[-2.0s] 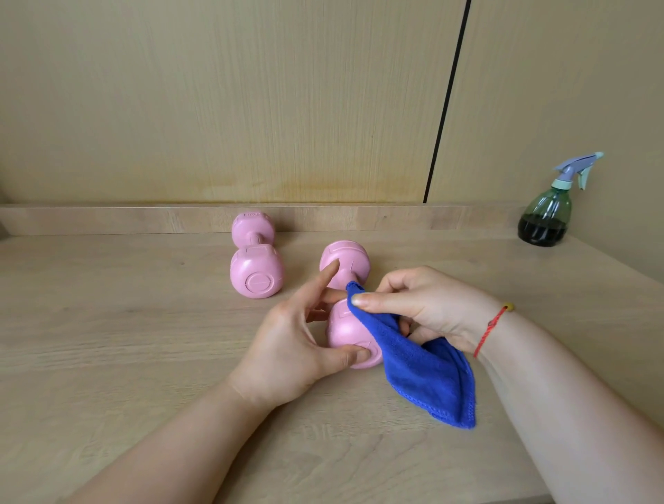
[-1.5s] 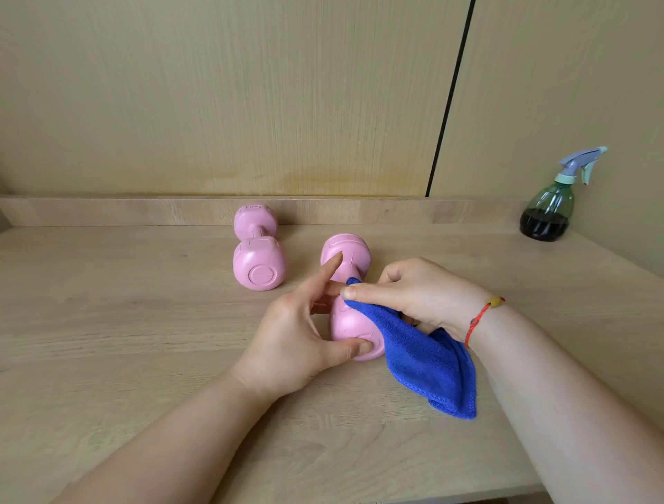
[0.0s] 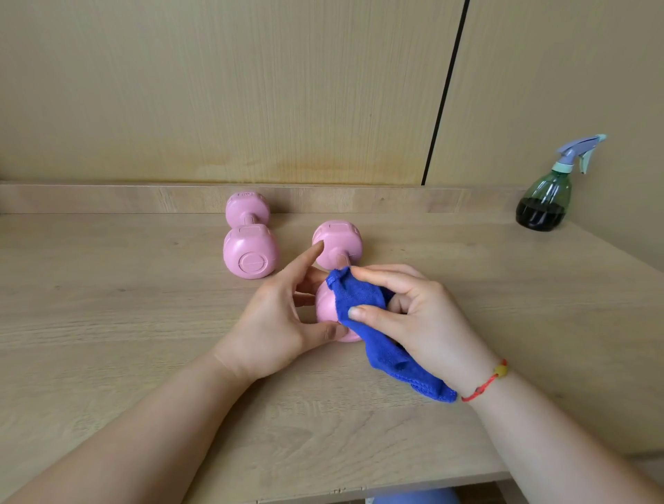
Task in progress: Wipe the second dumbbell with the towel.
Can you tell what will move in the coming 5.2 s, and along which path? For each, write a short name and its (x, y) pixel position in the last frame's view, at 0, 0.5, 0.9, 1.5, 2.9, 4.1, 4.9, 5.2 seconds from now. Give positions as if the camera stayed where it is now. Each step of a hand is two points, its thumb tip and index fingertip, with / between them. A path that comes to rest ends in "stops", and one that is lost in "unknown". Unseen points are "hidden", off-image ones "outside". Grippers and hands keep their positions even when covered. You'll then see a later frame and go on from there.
blue towel: (382, 338) (397, 336) (397, 343) (401, 342) (378, 323) (360, 337) (408, 320) (407, 324)
left hand: (346, 330)/(326, 241) (346, 330)/(313, 235) (341, 333)/(301, 233) (346, 335)/(296, 230) (267, 290)/(273, 235) (272, 283)/(278, 237) (340, 299)/(326, 258) (358, 335)/(341, 287)
right hand: (352, 311)/(349, 273) (372, 284)/(361, 287) (328, 274)/(360, 284) (328, 275)/(368, 292) (324, 301)/(315, 299) (318, 308)/(315, 283) (407, 205)/(397, 234) (342, 234)/(339, 223)

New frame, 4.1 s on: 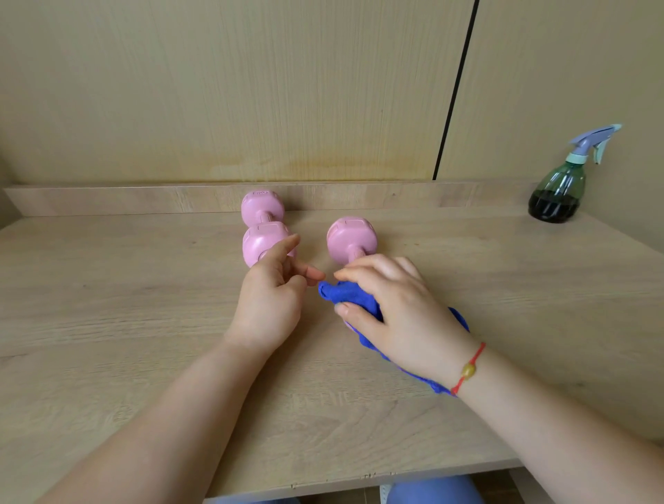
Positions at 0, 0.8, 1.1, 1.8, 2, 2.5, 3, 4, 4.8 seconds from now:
pink dumbbell: (357, 266) (363, 272) (362, 269) (366, 275) stops
blue towel: (382, 330) (427, 313) (426, 318) (428, 326) (428, 330) (433, 317) (410, 288) (429, 280) (400, 293)
left hand: (293, 279)/(297, 235) (362, 293)/(345, 254) (380, 328)/(361, 282) (377, 334)/(361, 287) (376, 333)/(360, 289) (377, 332)/(358, 288) (379, 333)/(361, 290) (382, 333)/(360, 289) (386, 334)/(362, 287)
right hand: (341, 303)/(335, 278) (425, 200)/(413, 229) (359, 231)/(357, 219) (365, 265)/(354, 257) (360, 244)/(350, 242) (409, 238)/(389, 243) (333, 219)/(325, 224) (429, 241)/(408, 225) (374, 287)/(352, 271)

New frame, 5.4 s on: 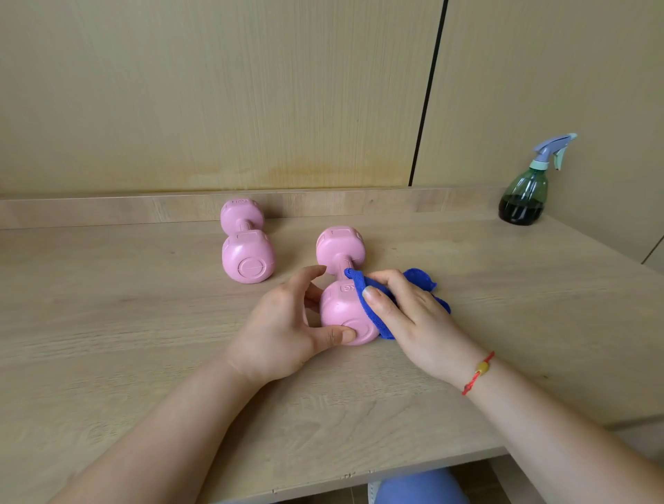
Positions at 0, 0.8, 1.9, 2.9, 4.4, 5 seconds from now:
pink dumbbell: (345, 283) (324, 279) (328, 279) (330, 276) (328, 280) (325, 279)
blue towel: (386, 298) (405, 287) (372, 310) (391, 302) (356, 310) (356, 310)
left hand: (354, 333)/(331, 263) (334, 347)/(329, 265) (336, 334)/(319, 252) (315, 329)/(302, 264) (318, 321)/(297, 265) (317, 309)/(296, 265)
right hand: (370, 289)/(364, 290) (330, 265)/(333, 289) (329, 261)/(320, 272) (334, 322)/(313, 299) (360, 284)/(341, 259) (364, 284)/(349, 272)

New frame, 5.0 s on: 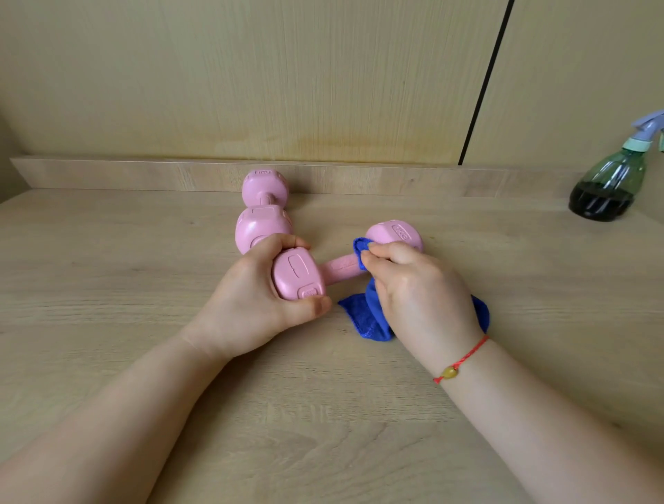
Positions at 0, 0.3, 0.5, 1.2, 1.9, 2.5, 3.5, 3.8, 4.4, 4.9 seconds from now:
blue towel: (378, 307) (403, 303) (377, 306) (416, 302) (414, 305) (429, 303) (434, 301) (434, 299) (421, 305) (433, 302)
left hand: (329, 303)/(312, 249) (331, 304)/(310, 249) (330, 306)/(314, 258) (329, 305)/(315, 258) (330, 302)/(314, 262) (322, 297)/(304, 252) (316, 273)/(301, 275) (320, 271)/(306, 243) (329, 310)/(308, 246) (329, 306)/(307, 249)
right hand: (391, 278)/(374, 262) (361, 285)/(340, 271) (391, 280)/(373, 268) (374, 275)/(355, 258) (365, 299)/(324, 279) (370, 294)/(348, 258) (388, 274)/(367, 247) (382, 294)/(364, 249) (368, 303)/(323, 270) (382, 290)/(365, 246)

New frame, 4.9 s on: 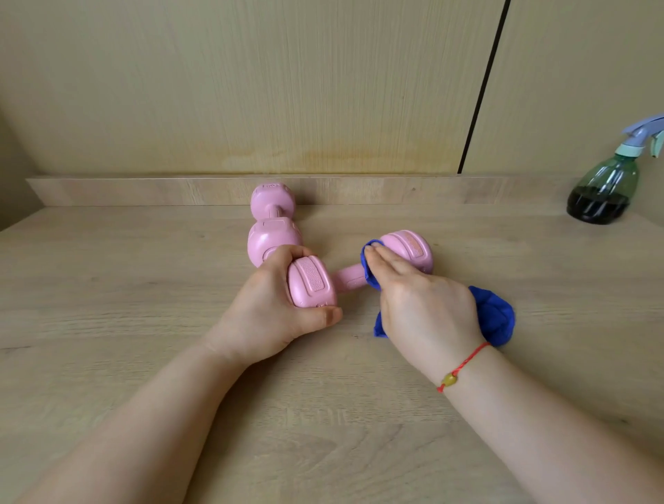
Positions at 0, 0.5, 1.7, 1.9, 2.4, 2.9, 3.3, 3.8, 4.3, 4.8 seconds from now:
pink dumbbell: (355, 275) (362, 272) (363, 275) (357, 275) (336, 286) (329, 288) (324, 283) (317, 279) stops
blue towel: (441, 307) (447, 314) (432, 313) (427, 312) (465, 295) (441, 303) (440, 302) (427, 307) (433, 306) (433, 308)
left hand: (341, 313)/(318, 259) (344, 315)/(319, 261) (344, 322)/(323, 261) (337, 323)/(317, 265) (303, 327)/(300, 270) (344, 301)/(337, 285) (319, 299)/(321, 290) (331, 281)/(323, 287) (336, 280)/(326, 287) (331, 286)/(325, 286)
right hand: (391, 296)/(373, 255) (362, 295)/(334, 271) (367, 311)/(336, 269) (385, 296)/(358, 283) (474, 222)/(455, 211) (414, 249)/(404, 247) (414, 258)/(405, 257) (386, 292)/(396, 269) (395, 283)/(399, 248) (402, 260)/(407, 265)

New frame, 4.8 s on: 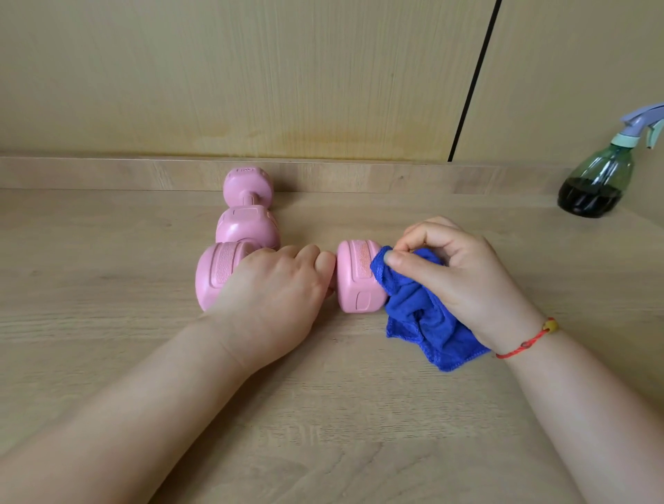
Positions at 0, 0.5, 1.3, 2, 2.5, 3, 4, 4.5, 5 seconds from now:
blue towel: (420, 311) (409, 316) (407, 321) (419, 323) (414, 322) (409, 321) (405, 325) (408, 331) (415, 333)
right hand: (387, 256)/(392, 262) (355, 280)/(385, 246) (355, 284)/(366, 238) (377, 285)/(360, 254) (363, 283)/(363, 254) (357, 276)/(361, 251) (349, 285)/(362, 244) (346, 300)/(364, 250) (360, 310)/(363, 250)

